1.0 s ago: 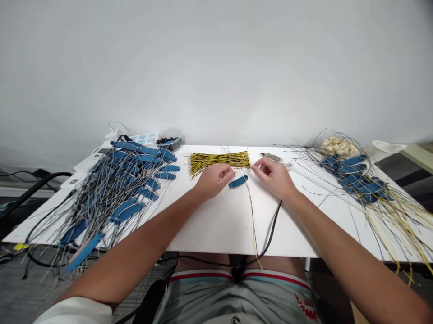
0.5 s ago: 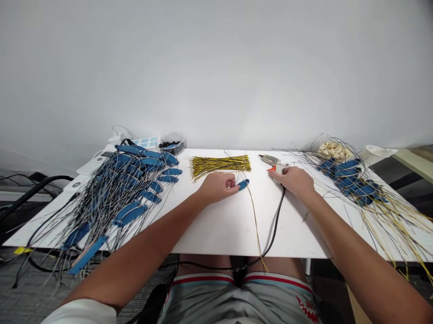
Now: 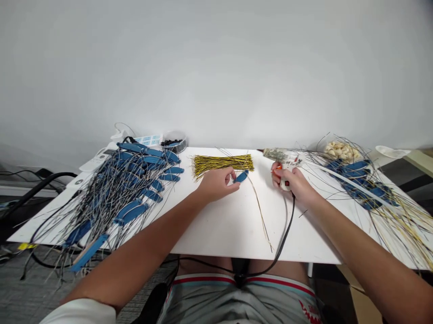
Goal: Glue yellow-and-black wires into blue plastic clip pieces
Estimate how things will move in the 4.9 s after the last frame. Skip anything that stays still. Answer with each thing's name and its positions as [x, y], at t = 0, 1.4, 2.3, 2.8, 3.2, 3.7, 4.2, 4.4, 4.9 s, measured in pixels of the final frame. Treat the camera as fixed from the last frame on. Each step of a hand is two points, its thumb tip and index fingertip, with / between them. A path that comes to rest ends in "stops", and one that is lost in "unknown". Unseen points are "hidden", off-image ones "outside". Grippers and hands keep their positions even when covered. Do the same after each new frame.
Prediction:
blue plastic clip piece: [241, 177] [244, 175] [243, 174] [244, 171] stops
white hot glue gun: [283, 160] [267, 174] stops
yellow-and-black wire: [256, 193] [261, 193] [254, 194] [258, 192] [262, 193] [266, 194] [266, 194] [266, 194] [262, 193]
left hand: [239, 184]/[233, 181] [241, 181]/[241, 173] [242, 178]/[237, 177] [238, 174]/[235, 174] [239, 178]/[238, 180] [227, 170]/[231, 170] [228, 169]/[228, 157] [239, 177]/[235, 171] [242, 177]/[238, 177]
right hand: [274, 170]/[274, 172] [263, 181]/[266, 194] stops

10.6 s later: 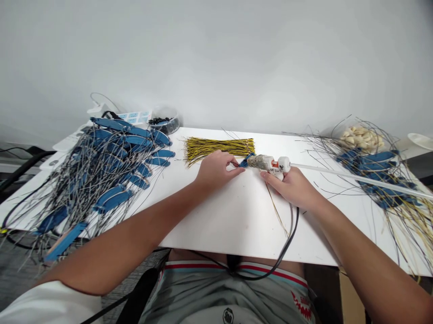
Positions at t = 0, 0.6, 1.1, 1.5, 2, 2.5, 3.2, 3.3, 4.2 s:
white hot glue gun: [269, 164] [299, 144] [286, 154] stops
yellow-and-black wire: [267, 186] [264, 177] [264, 177] [264, 177] [264, 177] [264, 177] [264, 177] [264, 177] [274, 202]
yellow-and-black wire: hidden hidden hidden hidden [195, 144] [167, 107] [244, 170] [249, 177] [241, 166]
left hand: [244, 169]/[236, 167] [206, 138]/[204, 134] [176, 141]/[176, 140] [177, 140]/[176, 142] [175, 139]/[174, 141] [127, 97]/[126, 100] [218, 167]/[214, 171] [233, 173]/[230, 178] [242, 168]/[240, 157]
right hand: [262, 173]/[268, 183] [299, 148]/[288, 156] [289, 156]/[285, 167] [287, 157]/[284, 166] [287, 158]/[284, 165] [289, 159]/[291, 171] [286, 141]/[277, 156] [263, 155]/[260, 169] [251, 161]/[251, 169]

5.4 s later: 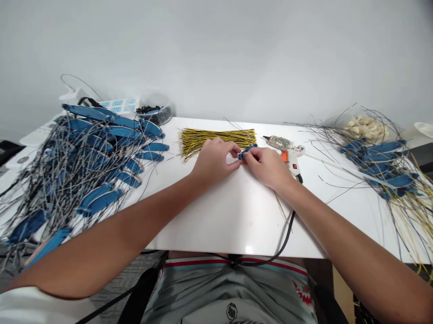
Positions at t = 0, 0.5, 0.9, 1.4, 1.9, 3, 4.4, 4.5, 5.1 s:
white hot glue gun: [286, 148] [286, 148] [286, 148] [286, 148] [286, 148] [286, 135] [270, 155] stops
yellow-and-black wire: [279, 201] [279, 201] [280, 201] [280, 202] [281, 203] [261, 178] stops
yellow-and-black wire: [240, 157] [240, 156] [240, 156] [240, 157] [240, 157] [251, 176] [256, 179] stops
right hand: [247, 156]/[250, 167] [247, 157]/[250, 167] [247, 159]/[252, 167] [247, 159]/[252, 166] [244, 158]/[251, 166] [287, 153]/[294, 151] [266, 168]/[275, 176] stops

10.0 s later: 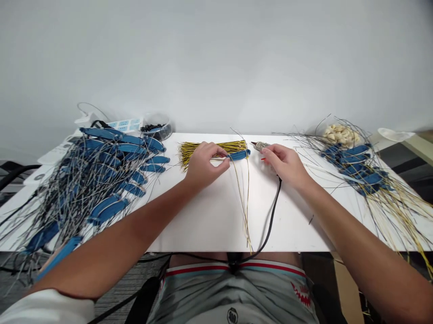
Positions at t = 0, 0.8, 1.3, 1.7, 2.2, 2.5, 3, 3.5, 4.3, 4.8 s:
blue plastic clip piece: [239, 155] [246, 160] stops
left hand: [227, 159]/[226, 158] [232, 162]/[232, 156] [232, 163]/[235, 161] stops
right hand: [263, 149]/[262, 156] [254, 163]/[248, 163] stops

